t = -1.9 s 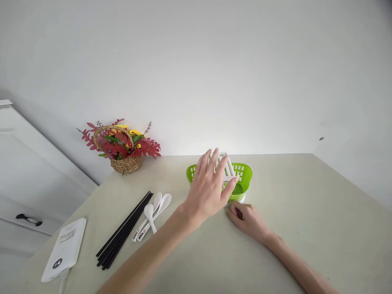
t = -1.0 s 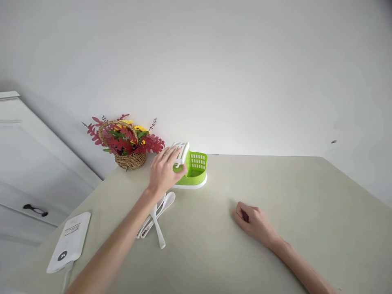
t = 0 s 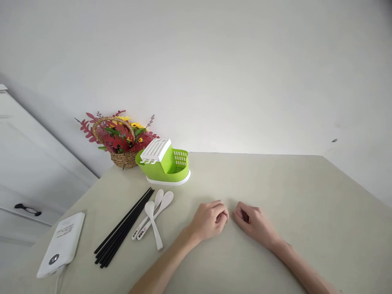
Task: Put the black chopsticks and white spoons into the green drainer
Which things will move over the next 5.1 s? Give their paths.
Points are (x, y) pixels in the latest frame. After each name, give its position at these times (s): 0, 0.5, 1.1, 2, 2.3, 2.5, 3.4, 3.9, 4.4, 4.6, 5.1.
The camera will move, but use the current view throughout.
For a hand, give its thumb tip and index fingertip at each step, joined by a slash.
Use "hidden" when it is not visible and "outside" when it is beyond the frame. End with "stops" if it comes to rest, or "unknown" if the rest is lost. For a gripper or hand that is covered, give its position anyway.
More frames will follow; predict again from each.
left hand: (219, 214)/(226, 221) (226, 227)/(228, 235) (229, 231)/(229, 236) (228, 230)/(229, 236) (228, 230)/(229, 236) (229, 230)/(228, 235) (227, 254)/(230, 260) (137, 255)/(138, 244) (114, 257)/(112, 234) (112, 254)/(112, 231) (113, 247)/(115, 235)

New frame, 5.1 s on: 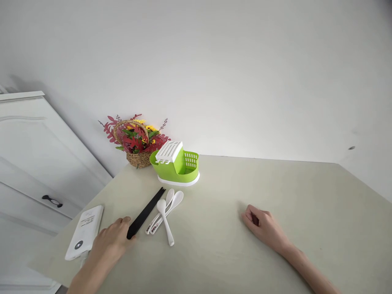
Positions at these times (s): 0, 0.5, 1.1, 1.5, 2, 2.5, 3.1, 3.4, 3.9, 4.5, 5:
pair of black chopsticks: (138, 220) (139, 219) (135, 222) (134, 222) (135, 218) (133, 216) (159, 222) (207, 229) (216, 230) (218, 233) (221, 231)
pair of black chopsticks: (140, 221) (140, 221) (136, 223) (135, 224) (135, 219) (134, 217) (160, 223) (208, 230) (218, 231) (222, 236) (230, 233)
pair of black chopsticks: (141, 223) (141, 223) (137, 225) (136, 225) (136, 220) (136, 218) (161, 223) (208, 230) (218, 233) (225, 238) (232, 246)
left hand: (130, 236)/(131, 226) (129, 239)/(129, 231) (123, 241)/(123, 233) (124, 241)/(123, 233) (125, 238)/(127, 231) (122, 241)/(127, 224) (157, 231)/(155, 233) (201, 238)/(200, 243) (206, 245)/(208, 241) (212, 248)/(211, 241) (188, 216)/(180, 209)

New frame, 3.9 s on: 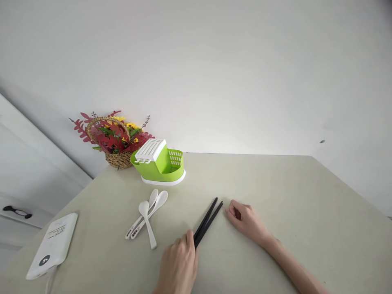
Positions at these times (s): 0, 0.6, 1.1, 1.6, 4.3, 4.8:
pair of black chopsticks: (200, 233) (205, 238) (208, 228) stops
pair of black chopsticks: (202, 234) (209, 239) (220, 227) stops
bunch of white spoons: (147, 217) (147, 217) (147, 217) (148, 214) hidden (245, 236)
left hand: (190, 247)/(192, 242) (195, 250)/(195, 242) (169, 219)/(162, 213) (155, 225)/(140, 219) unknown
right hand: (227, 210)/(237, 217) (226, 210)/(237, 218) (226, 210)/(236, 217) (225, 210)/(235, 217) (256, 186)/(262, 196) (254, 188)/(261, 198)

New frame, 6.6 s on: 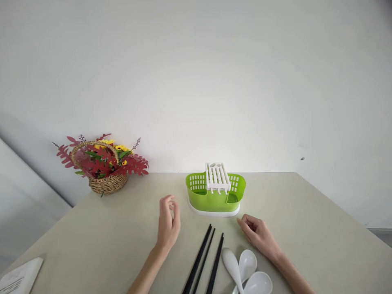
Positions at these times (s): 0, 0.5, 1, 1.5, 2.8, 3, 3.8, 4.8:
pair of black chopsticks: (197, 260) (197, 260) (197, 260) (197, 260) (191, 267) (191, 266) (163, 226) (189, 234)
left hand: (178, 204)/(178, 198) (187, 218)/(180, 230) (191, 231)/(184, 242) (199, 236)/(189, 246) (200, 249)/(192, 250) (198, 250)/(194, 246) (178, 220)/(176, 221) (192, 234)/(197, 234)
right hand: (236, 220)/(249, 232) (235, 220)/(248, 234) (236, 218)/(247, 234) (236, 219)/(247, 234) (236, 220)/(247, 234) (236, 219)/(247, 234) (237, 218)/(247, 232) (211, 246)/(206, 221)

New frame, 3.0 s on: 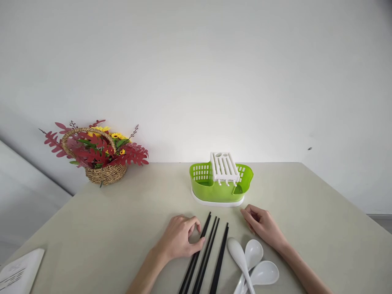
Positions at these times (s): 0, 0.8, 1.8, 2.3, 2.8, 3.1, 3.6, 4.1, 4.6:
pair of black chopsticks: (195, 255) (165, 217) (195, 226) (201, 220) (204, 217) (202, 214) (207, 145) (205, 158) (206, 163)
left hand: (201, 240)/(198, 235) (181, 211)/(179, 211) (197, 226)/(202, 226) (198, 228)/(207, 233) (206, 230)/(216, 235) (205, 228)/(214, 232) (189, 211)/(187, 204) (191, 214)/(192, 212) (192, 216)/(196, 217)
right hand: (241, 210)/(251, 224) (242, 208)/(251, 222) (220, 240)/(213, 214) (197, 220)/(200, 230) (198, 213)/(203, 220) (197, 205)/(209, 213) (214, 116)/(225, 131) (204, 137)/(209, 143) (204, 143)/(208, 147)

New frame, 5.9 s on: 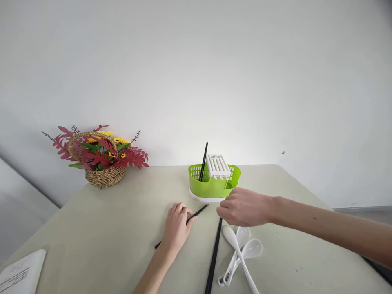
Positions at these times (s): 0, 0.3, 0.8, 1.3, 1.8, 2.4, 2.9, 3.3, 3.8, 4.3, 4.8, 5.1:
pair of black chopsticks: (184, 224) (183, 219) (202, 203) (206, 218) (212, 218) (217, 219) (210, 210) (212, 175) (203, 159) (200, 165) (203, 163) (203, 163)
left hand: (193, 217)/(192, 217) (194, 214)/(193, 219) (198, 208)/(198, 215) (209, 219)/(215, 224) (215, 227)/(218, 226) (215, 230)/(217, 229) (206, 220)/(209, 218) (201, 215)/(198, 204) (197, 211)/(197, 210) (197, 212)/(198, 216) (197, 213)/(199, 217) (210, 232)/(205, 235)
right hand: (223, 213)/(232, 217) (226, 226)/(234, 229) (204, 209)/(204, 207) (205, 196)/(209, 212) (211, 196)/(219, 211) (223, 204)/(228, 219) (216, 201)/(222, 208) (226, 161)/(231, 169) (205, 141)/(211, 145) (197, 150)/(200, 152) (201, 144)/(199, 143) (205, 199)/(206, 206)

